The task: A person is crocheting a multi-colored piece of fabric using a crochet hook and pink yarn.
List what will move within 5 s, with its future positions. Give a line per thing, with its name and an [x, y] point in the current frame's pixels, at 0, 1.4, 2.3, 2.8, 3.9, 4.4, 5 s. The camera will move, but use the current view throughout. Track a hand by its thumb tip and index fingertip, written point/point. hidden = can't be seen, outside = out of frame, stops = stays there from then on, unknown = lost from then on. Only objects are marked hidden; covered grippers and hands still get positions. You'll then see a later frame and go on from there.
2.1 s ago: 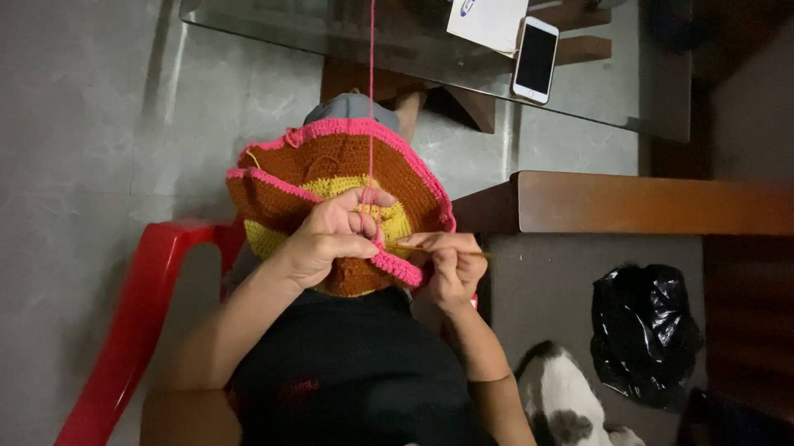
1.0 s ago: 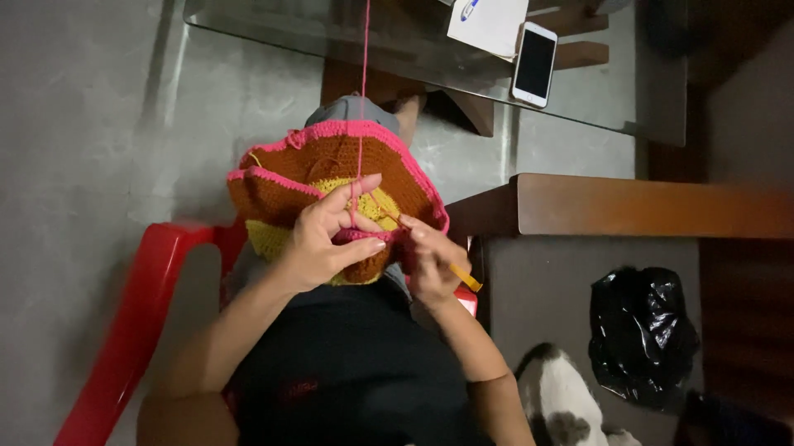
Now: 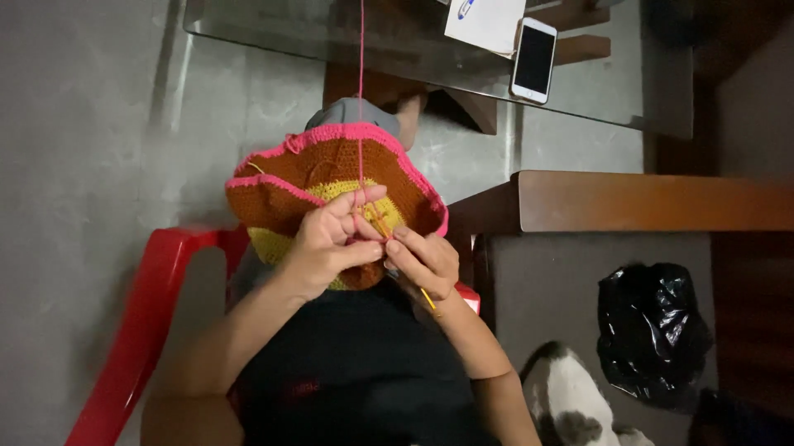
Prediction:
gold crochet hook: [404, 259] [447, 239] [457, 243] [418, 253] [417, 250] [444, 266] [430, 267]
pink yarn strand: [361, 105] [358, 107] [335, 106] [364, 102] [364, 103] [356, 103] [365, 103]
left hand: [386, 251]/[384, 187] [379, 237]/[384, 214] [344, 218]/[358, 227] [394, 240]/[357, 158] [398, 249]/[391, 183] [380, 248]/[391, 186] [393, 251]/[397, 189]
right hand: [390, 254]/[386, 245] [440, 234]/[426, 237] [444, 240]/[427, 245] [404, 251]/[402, 238] [405, 249]/[403, 237] [438, 262]/[419, 247] [409, 263]/[403, 244]

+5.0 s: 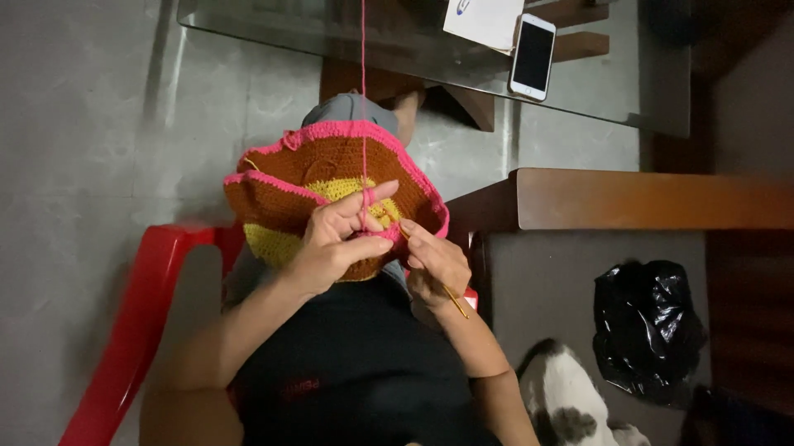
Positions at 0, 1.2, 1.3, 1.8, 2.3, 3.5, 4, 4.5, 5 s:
brown, yellow and pink crocheted piece: [339, 197] [341, 199] [340, 199] [338, 200] [243, 179] [338, 181] stops
gold crochet hook: [429, 265] [444, 259] [453, 253] [439, 237] hidden [403, 237] [433, 225] [442, 234] [433, 225]
pink yarn strand: [363, 99] [359, 104] [358, 104] [356, 109] [202, 64] [297, 100] [297, 101] [296, 102] [303, 99]
left hand: [392, 249]/[396, 186] [376, 248]/[384, 217] [385, 249]/[390, 216] [392, 236]/[391, 226] [120, 162]/[115, 165] [377, 237]/[372, 171] [365, 232]/[366, 182] [342, 196]/[356, 224] [379, 252]/[355, 165]
right hand: [408, 261]/[402, 242] [447, 258]/[429, 255] [449, 249]/[431, 248] [417, 230]/[408, 228] [355, 133]/[352, 117] [389, 230]/[384, 217] [420, 221]/[408, 212] [434, 232]/[423, 213] [417, 218]/[408, 218]

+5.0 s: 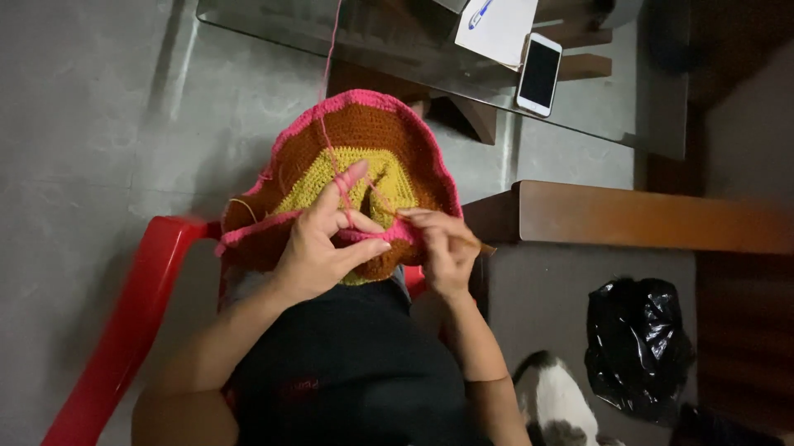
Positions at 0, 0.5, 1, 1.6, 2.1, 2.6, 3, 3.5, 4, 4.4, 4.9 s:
gold crochet hook: [440, 230] [440, 225] [439, 226] [435, 247] [426, 262] [426, 244] [447, 244] [420, 253] [446, 259] [450, 257] [424, 259]
pink yarn strand: [323, 99] [320, 100] [320, 101] [320, 101] [322, 100] [325, 100] [325, 100] [363, 97] [346, 101] [352, 101] [365, 102]
left hand: [387, 254]/[368, 167] [386, 244]/[367, 170] [384, 243]/[372, 176] [376, 236]/[373, 180] [379, 236]/[371, 183] [389, 238]/[384, 197] [346, 200]/[348, 199] [385, 239]/[358, 160] [371, 243]/[370, 179] [383, 242]/[382, 185] [388, 254]/[387, 183]
right hand: [425, 223]/[416, 222] [436, 220]/[421, 216] [445, 221]/[427, 218] [430, 241]/[416, 240] [420, 271]/[399, 243] [421, 243]/[406, 234] [437, 235]/[422, 239] [401, 250]/[397, 237] [442, 263]/[424, 250] [447, 256]/[429, 248] [412, 263]/[400, 242]

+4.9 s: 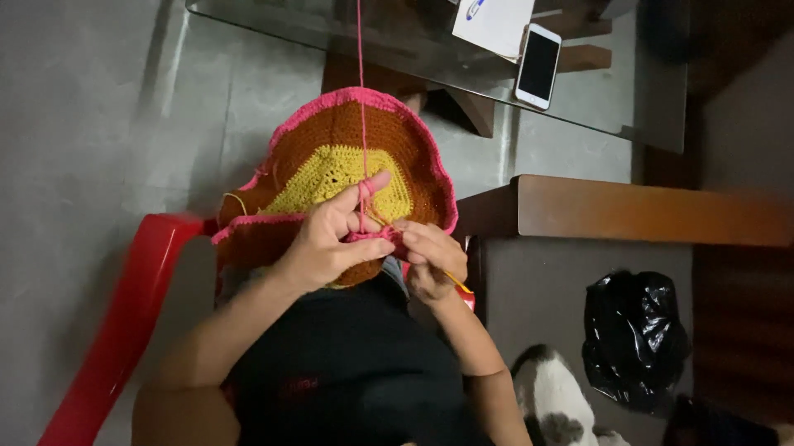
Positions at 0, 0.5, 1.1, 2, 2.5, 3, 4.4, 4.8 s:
gold crochet hook: [423, 255] [443, 263] [448, 250] [449, 224] [452, 224] [430, 236] [430, 262] [431, 240]
left hand: [387, 251]/[385, 178] [366, 245]/[385, 191] [366, 239]/[385, 197] [362, 209]/[373, 194] [379, 259]/[391, 169] [388, 249]/[386, 177] [377, 235]/[377, 190] [391, 243]/[391, 209]
right hand: [411, 259]/[398, 238] [451, 263]/[432, 253] [460, 249]/[439, 246] [461, 216]/[439, 221] [462, 216]/[440, 220] [427, 240]/[413, 222] [416, 267]/[401, 242] [433, 239]/[415, 234]

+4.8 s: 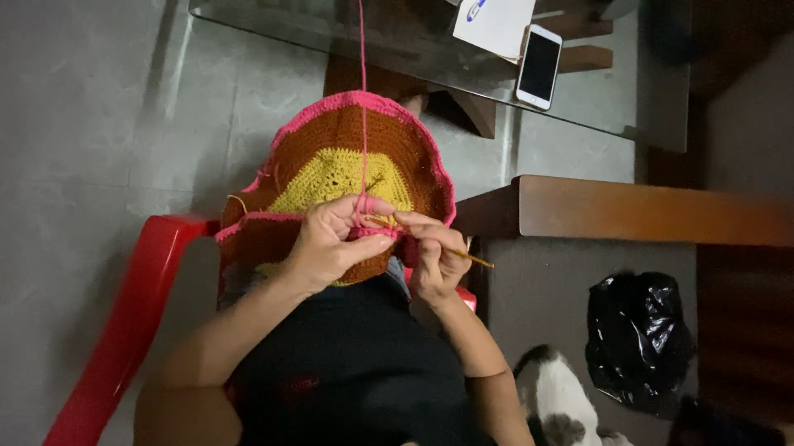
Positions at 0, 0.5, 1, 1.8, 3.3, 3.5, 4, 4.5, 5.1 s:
gold crochet hook: [431, 242] [449, 234] [446, 250] [456, 250] [409, 249] [413, 251] [446, 261] [425, 272] [450, 250]
pink yarn strand: [365, 99] [341, 88] [350, 94] [351, 104] [363, 96] [360, 96] [362, 101] [358, 102] [364, 106]
left hand: [391, 245]/[391, 210] [351, 199]/[356, 189] [393, 248]/[382, 166] [380, 242]/[379, 221] [384, 244]/[360, 161] [387, 253]/[375, 168] [366, 252]/[390, 200] [388, 253]/[397, 199] [375, 247]/[387, 218]
right hand: [433, 240]/[415, 235] [448, 229]/[430, 236] [438, 242]/[424, 237] [467, 247]/[445, 245] [392, 248]/[393, 234] [404, 264]/[393, 240] [452, 263]/[430, 253] [406, 275]/[400, 257] [460, 246]/[437, 246]

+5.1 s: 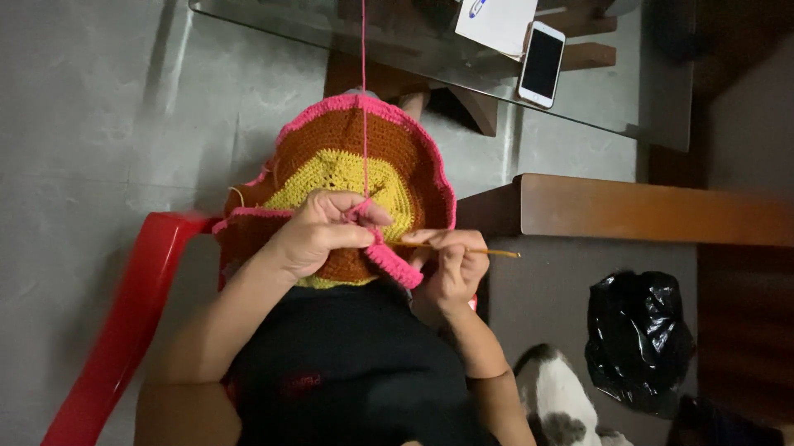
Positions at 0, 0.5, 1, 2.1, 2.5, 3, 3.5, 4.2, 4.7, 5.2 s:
gold crochet hook: [450, 249] [440, 235] [436, 229] [445, 249] [418, 238] [439, 236] [437, 230] [405, 268] [436, 266] [449, 250]
left hand: [375, 246]/[388, 217] [386, 231]/[387, 233] [388, 231]/[388, 235] [364, 237]/[388, 194] [382, 253]/[374, 173] [377, 252]/[372, 182] [378, 251]/[376, 191] [376, 240]/[380, 190] [373, 239]/[371, 208] [378, 238]/[371, 205]
right hand: [461, 245]/[438, 245] [420, 230]/[415, 226] [397, 237]/[388, 215] [423, 239]/[416, 239] [399, 233]/[397, 225] [405, 229]/[399, 225] [423, 221]/[413, 219] [386, 243]/[380, 236] [416, 260]/[402, 246] [424, 242]/[413, 240]

